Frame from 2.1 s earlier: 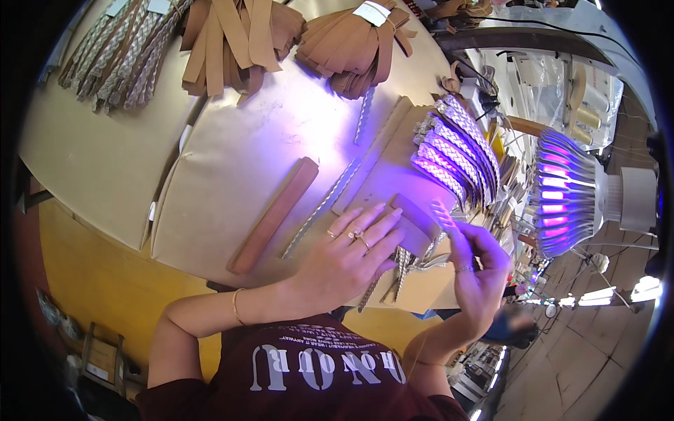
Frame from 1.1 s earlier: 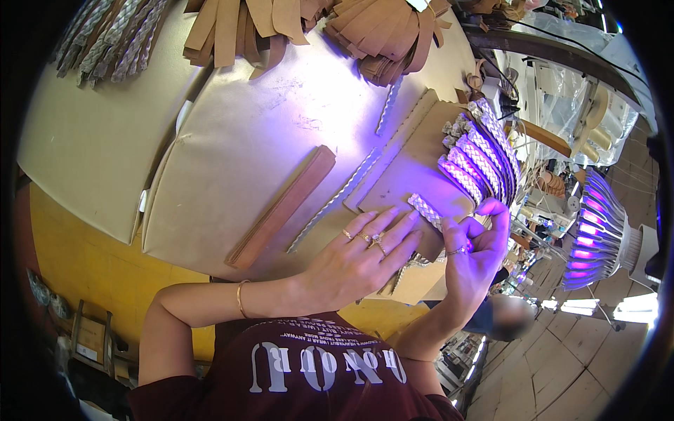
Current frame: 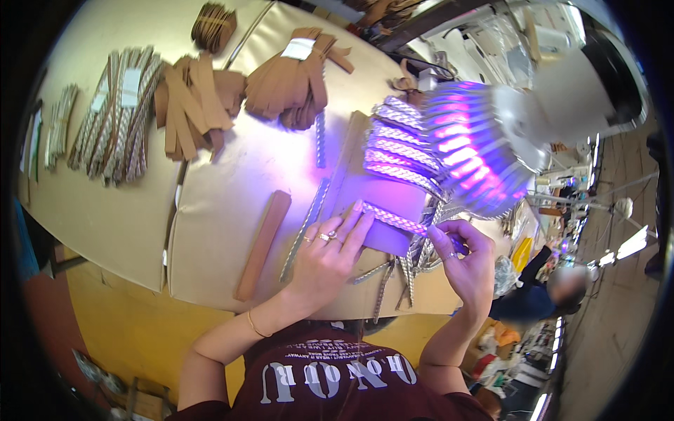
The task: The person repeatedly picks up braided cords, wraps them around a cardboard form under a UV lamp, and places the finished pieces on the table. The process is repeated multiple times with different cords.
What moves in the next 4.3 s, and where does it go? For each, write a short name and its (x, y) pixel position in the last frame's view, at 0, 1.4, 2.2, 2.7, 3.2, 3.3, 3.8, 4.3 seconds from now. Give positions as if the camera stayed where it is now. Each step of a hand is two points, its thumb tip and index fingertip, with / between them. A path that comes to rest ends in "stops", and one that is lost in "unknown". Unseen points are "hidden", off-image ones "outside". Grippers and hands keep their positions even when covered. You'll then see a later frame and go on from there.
silver braided strip: (394, 219) (388, 228) (399, 226) (397, 226) (384, 225) (386, 223) (408, 197) (398, 190)
brown leather strip: (393, 224) (393, 224) (393, 224) (393, 224) (379, 229) (380, 226) (402, 201) hidden
left hand: (355, 246)/(368, 212) (344, 275)/(351, 213) (367, 287)/(376, 229) (369, 284)/(370, 229) (371, 284)/(375, 228) (367, 281)/(375, 225) (382, 262)/(386, 209) (397, 258)/(396, 190)
right hand: (430, 231)/(439, 230) (397, 234)/(387, 241) (398, 228)/(397, 237) (401, 226)/(394, 237) (377, 223)/(377, 237) (382, 218)/(378, 232) (414, 198)/(406, 211) (403, 194)/(396, 207)

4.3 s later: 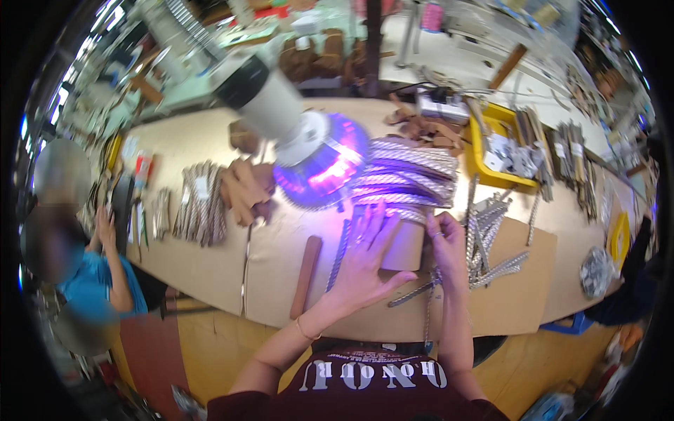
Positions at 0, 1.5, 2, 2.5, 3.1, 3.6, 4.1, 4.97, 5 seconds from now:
brown leather strip: (305, 277) (306, 280) (304, 280) (304, 282) (390, 256) (389, 240) stops
left hand: (414, 275)/(394, 213) (314, 246)/(314, 241) (302, 263)/(300, 254) (240, 343)/(196, 306) (353, 244)/(341, 216) (348, 234)/(337, 218) (326, 234)/(324, 223) (468, 282)/(472, 258) (478, 272)/(479, 247)
right hand: (427, 215)/(428, 229) (326, 282)/(327, 260) (327, 276)/(325, 225) (320, 285)/(314, 262) (427, 262)/(429, 270) (422, 238)/(431, 247) (502, 254)/(504, 256) (481, 249)/(490, 248) (478, 252)/(489, 250)

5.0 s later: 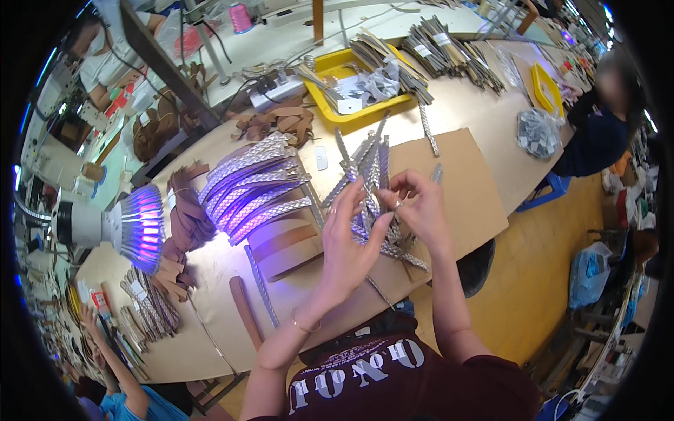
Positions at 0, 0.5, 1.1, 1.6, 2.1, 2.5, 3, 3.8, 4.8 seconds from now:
silver braided strip: (377, 202) (317, 210) (256, 247) (252, 258) (236, 268) (263, 278) (325, 290) (316, 287) (343, 267)
left hand: (383, 216)/(367, 192) (282, 210)/(287, 188) (211, 255)/(212, 234) (223, 259)/(209, 237) (204, 270)/(199, 253) (235, 287)/(230, 278) (330, 322)/(328, 309) (278, 285)/(261, 272) (338, 279)/(333, 265)
right hand: (379, 194)/(390, 186) (377, 199)/(384, 187) (322, 260)/(319, 254) (313, 277)/(316, 286) (355, 269)/(368, 262) (312, 282)/(313, 278) (320, 290)/(335, 264) (355, 296)/(362, 294) (356, 259)/(360, 250)

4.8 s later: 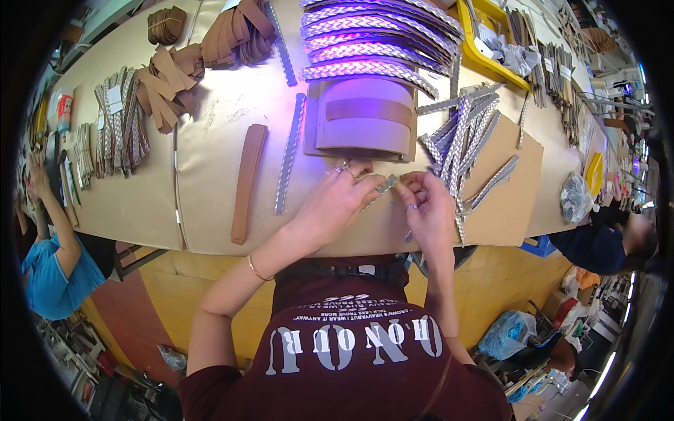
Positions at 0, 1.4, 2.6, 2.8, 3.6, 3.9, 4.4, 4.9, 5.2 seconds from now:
silver braided strip: (383, 187) (386, 185) (373, 199) (359, 186) (348, 184) (350, 183) (344, 185) (358, 194) (367, 197)
left hand: (374, 197)/(378, 179) (367, 201)/(380, 184) (335, 239)/(348, 214) (353, 225)/(361, 195) (381, 244)/(386, 209) (382, 242)/(384, 204) (378, 242)/(378, 202) (374, 239)/(372, 199) (372, 241)/(375, 203)
right hand: (400, 187)/(407, 181) (400, 193)/(403, 188) (410, 194)/(413, 183) (402, 202)/(406, 183) (395, 197)/(401, 172) (391, 198)/(391, 169) (394, 196)/(404, 188) (369, 215)/(383, 208) (413, 211)/(425, 191)

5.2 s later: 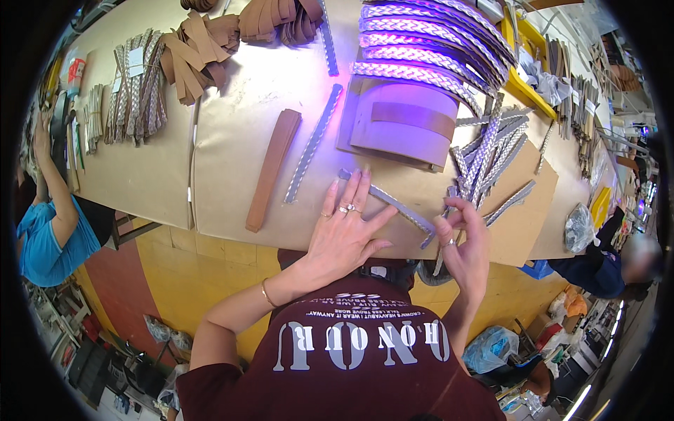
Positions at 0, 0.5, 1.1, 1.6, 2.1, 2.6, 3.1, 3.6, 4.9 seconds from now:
silver braided strip: (388, 199) (380, 196) (380, 197) (377, 196) (375, 194) (379, 202) (377, 202) (380, 205) (354, 196)
left hand: (386, 243)/(395, 206) (381, 243)/(388, 208) (381, 255)/(382, 211) (377, 258)/(370, 197) (376, 259)/(367, 188) (376, 257)/(367, 190) (369, 259)/(377, 199) (371, 266)/(377, 206) (374, 250)/(365, 195)
right hand: (433, 220)/(446, 202) (383, 202)/(399, 200) (388, 195)/(394, 201) (385, 197)/(393, 201) (383, 198)/(391, 204) (394, 212)/(398, 222) (390, 213)/(397, 221) (405, 226)/(409, 231) (402, 209)/(409, 211)

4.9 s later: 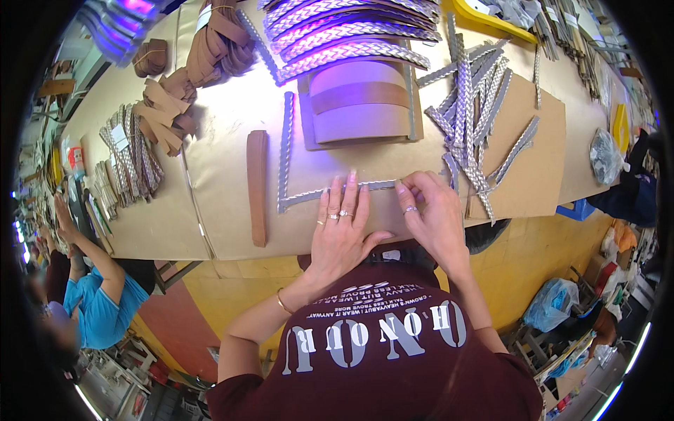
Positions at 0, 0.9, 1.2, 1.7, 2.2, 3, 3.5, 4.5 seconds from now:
silver braided strip: (348, 188) (345, 189) (345, 189) (343, 190) (342, 189) (295, 226) (249, 167) (285, 96)
left hand: (386, 235)/(360, 185) (388, 237)/(369, 186) (393, 235)/(379, 188) (394, 235)/(384, 188) (370, 236)/(357, 187) (286, 217)/(275, 191) (216, 173)/(209, 154) (263, 101)/(255, 89)
right hand: (397, 189)/(406, 189) (395, 188)/(400, 191) (397, 188)/(403, 190) (403, 191)/(404, 181) (421, 201)/(401, 181) unknown

